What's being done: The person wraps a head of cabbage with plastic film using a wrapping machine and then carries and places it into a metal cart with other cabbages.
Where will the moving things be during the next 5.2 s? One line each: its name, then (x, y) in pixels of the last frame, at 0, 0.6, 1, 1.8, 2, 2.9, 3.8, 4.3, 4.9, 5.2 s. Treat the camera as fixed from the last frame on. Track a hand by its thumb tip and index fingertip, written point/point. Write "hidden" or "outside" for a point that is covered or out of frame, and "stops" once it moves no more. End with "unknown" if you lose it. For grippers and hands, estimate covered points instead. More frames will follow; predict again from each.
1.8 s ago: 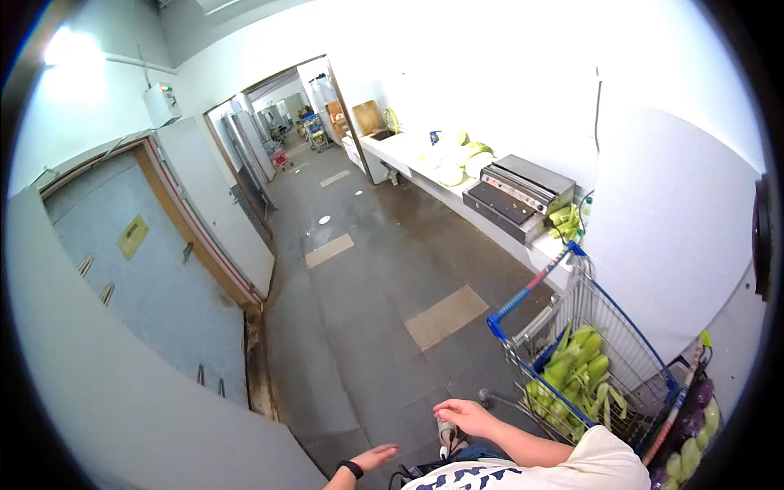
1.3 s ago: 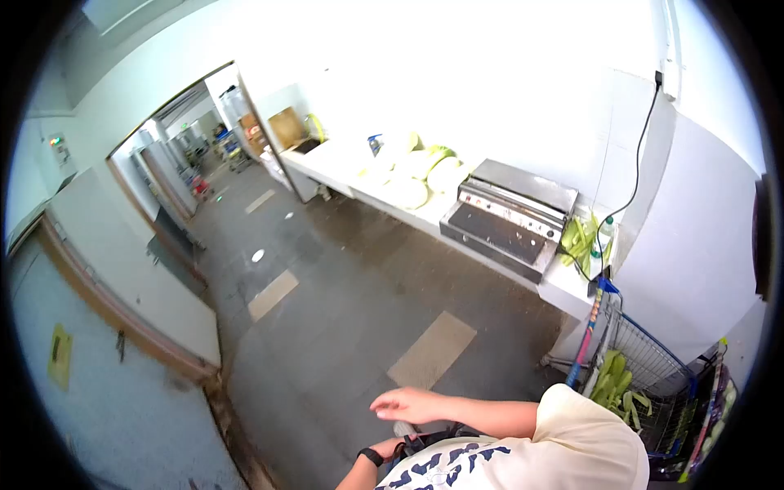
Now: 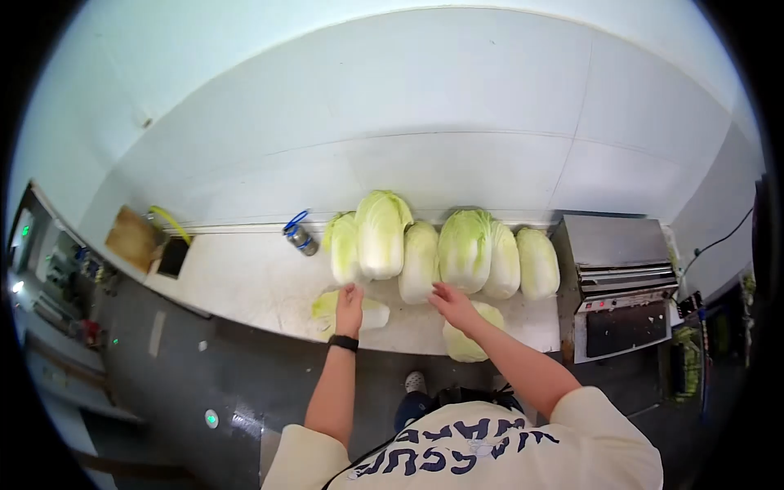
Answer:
large napa cabbage: (381, 234) (383, 233) (378, 230) (670, 250) (693, 239) (623, 238) stops
left hand: (360, 288)/(355, 284) (381, 247)/(357, 239) (381, 249)/(356, 237) (617, 278)/(617, 245) (663, 253)/(657, 225) (612, 231)/(597, 222) (619, 235)/(601, 231) (617, 236)/(600, 231) (622, 235)/(601, 233) (620, 236)/(597, 225)
right hand: (428, 295)/(433, 283) (386, 214)/(403, 226) (379, 217)/(396, 223) (719, 321)/(716, 271) (728, 279)/(728, 248) (650, 256)/(651, 221) stops

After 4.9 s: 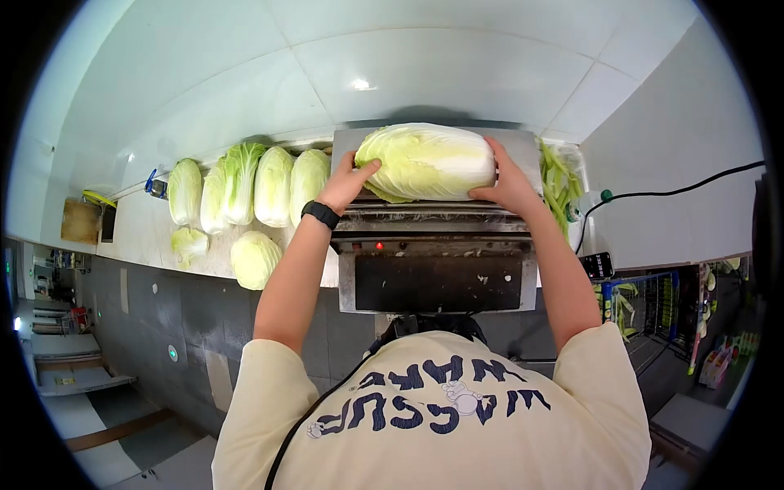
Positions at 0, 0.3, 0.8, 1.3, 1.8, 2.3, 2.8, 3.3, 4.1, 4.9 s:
clear plastic film: hidden hidden (435, 216) (429, 218) (425, 218) (430, 210) (428, 217) (428, 243) (432, 97) (426, 153)
left hand: (379, 161)/(366, 154) (375, 161)/(352, 146) (346, 223)/(352, 221) (349, 222)/(351, 222) (346, 215)/(347, 213) (354, 214)/(355, 207) (351, 225)/(352, 223) (318, 246)/(319, 240) (334, 54)/(332, 54) (362, 135)/(355, 136)
right hand: (472, 195)/(485, 136) (473, 195)/(487, 138) (517, 206)/(519, 192) (505, 229)/(503, 224) (504, 222)/(504, 219) (505, 213)/(507, 209) (504, 220)/(505, 218) (545, 258)/(547, 253) (540, 62)/(538, 65) (493, 128)/(497, 129)

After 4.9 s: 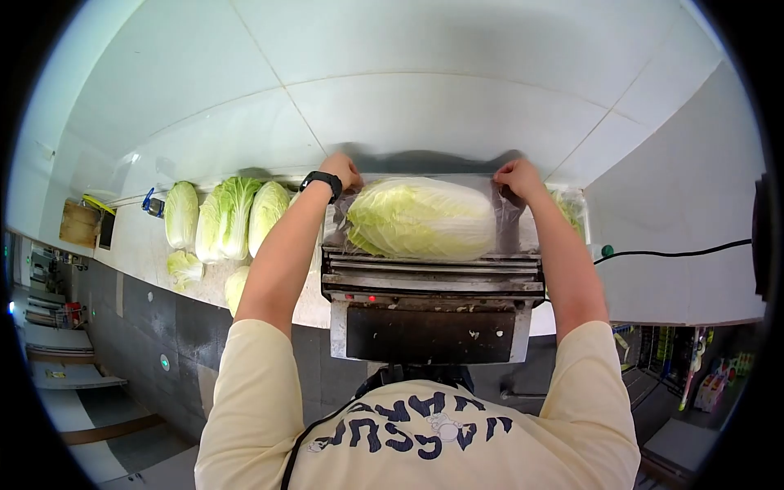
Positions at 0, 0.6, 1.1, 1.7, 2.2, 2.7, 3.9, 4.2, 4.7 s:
large napa cabbage: (421, 219) (421, 219) (421, 219) (425, 222) (423, 221) (424, 223) (423, 225) (420, 254) (417, 309)
clear plastic film: (425, 202) (425, 213) (424, 215) (435, 221) (429, 221) (424, 224) (424, 228) (422, 257) (425, 313)
left hand: (359, 180)/(352, 181) (359, 194)/(353, 192) (351, 207)/(348, 208) (447, 202)/(427, 180) (416, 171)/(408, 188) (369, 176)/(377, 176) (384, 247)/(368, 193) (375, 276)/(360, 218) (381, 345)/(362, 269)
right hand: (496, 177)/(500, 177) (493, 188)/(503, 188) (495, 213)/(506, 212) (512, 226)/(526, 232) (480, 191)/(464, 192) (504, 184)/(490, 176) (462, 264)/(482, 197) (462, 297)/(486, 226) (454, 356)/(486, 287)

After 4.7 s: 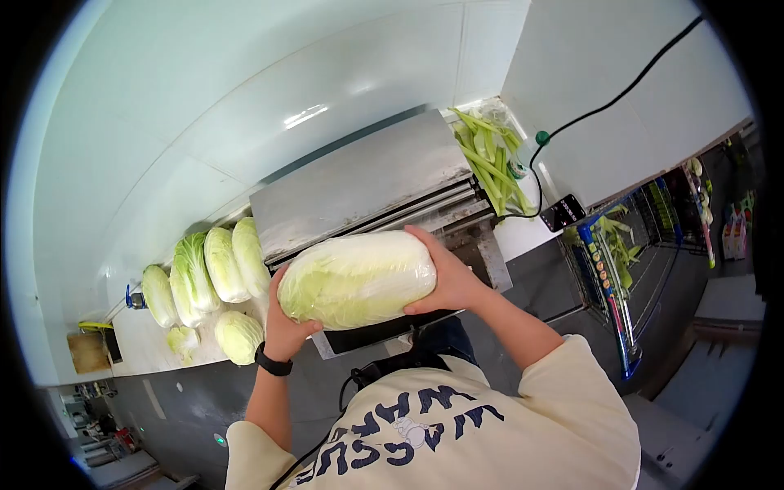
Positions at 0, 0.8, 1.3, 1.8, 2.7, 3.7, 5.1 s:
large napa cabbage: (356, 279) (369, 313) (359, 270) (344, 289) (386, 294) (398, 236) (384, 265)
clear plastic film: (356, 279) (369, 314) (339, 307) (343, 469) (411, 459) (391, 427) (404, 395)
left hand: (325, 326)/(289, 264) (341, 353)/(310, 301) (207, 449)/(145, 338) outside outside outside (390, 488)/(345, 471)
right hand: (408, 310)/(409, 227) (417, 340)/(416, 270) (441, 350)/(400, 289) (483, 372)/(401, 338) (516, 401)/(424, 364) (515, 371)/(420, 334) (492, 350)/(410, 349)

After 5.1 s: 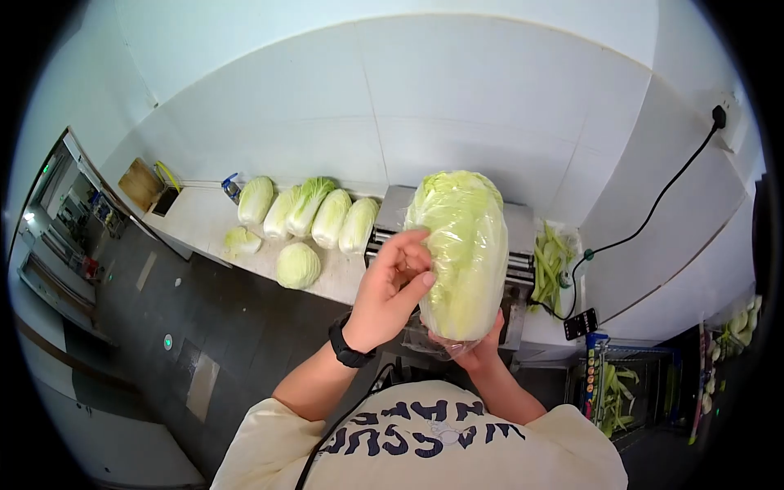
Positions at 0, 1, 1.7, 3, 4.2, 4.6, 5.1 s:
large napa cabbage: (458, 255) (449, 266) (451, 280) (464, 251) (456, 276) (450, 292) (443, 313)
clear plastic film: (456, 263) (444, 268) (474, 268) (471, 257) (467, 269) (464, 280) (424, 301)
left hand: (430, 276)/(427, 238) (406, 227)/(404, 229) (507, 192)/(507, 181) (482, 282)/(477, 279) (476, 253)/(470, 246) (493, 244)/(497, 241) (372, 278)/(372, 277)
right hand: (501, 303)/(454, 284) (490, 310)/(449, 292) (486, 309)/(447, 290) (500, 312)/(466, 288) (490, 324)/(466, 308) (485, 323)/(464, 314) (477, 333)/(471, 332)

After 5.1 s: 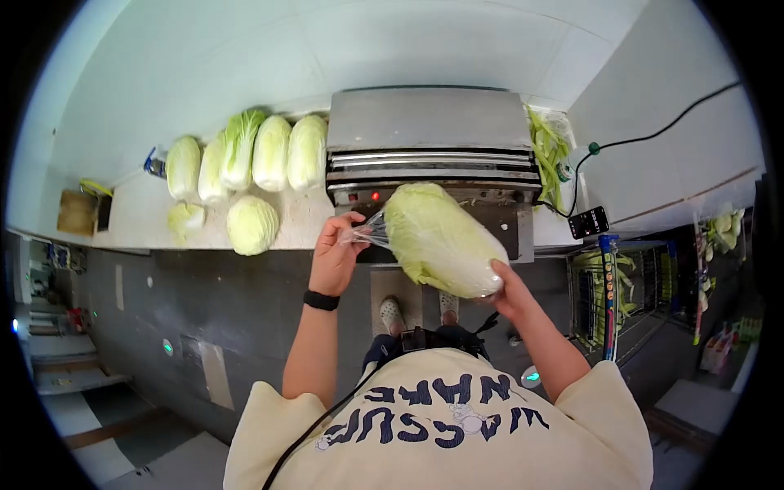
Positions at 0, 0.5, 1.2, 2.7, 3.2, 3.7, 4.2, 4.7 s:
clear plastic film: (423, 238) (426, 242) (432, 241) (453, 249) (445, 252) stops
left hand: (350, 232)/(349, 230) (374, 241)/(370, 246) (388, 253)/(387, 248) (454, 266)/(452, 271) (397, 246)/(408, 256) (368, 254)/(388, 256) (419, 270)/(419, 277) (380, 227)/(391, 235)
right hand: (493, 260)/(480, 255) (496, 253)/(481, 251) (504, 231)/(482, 238) stops

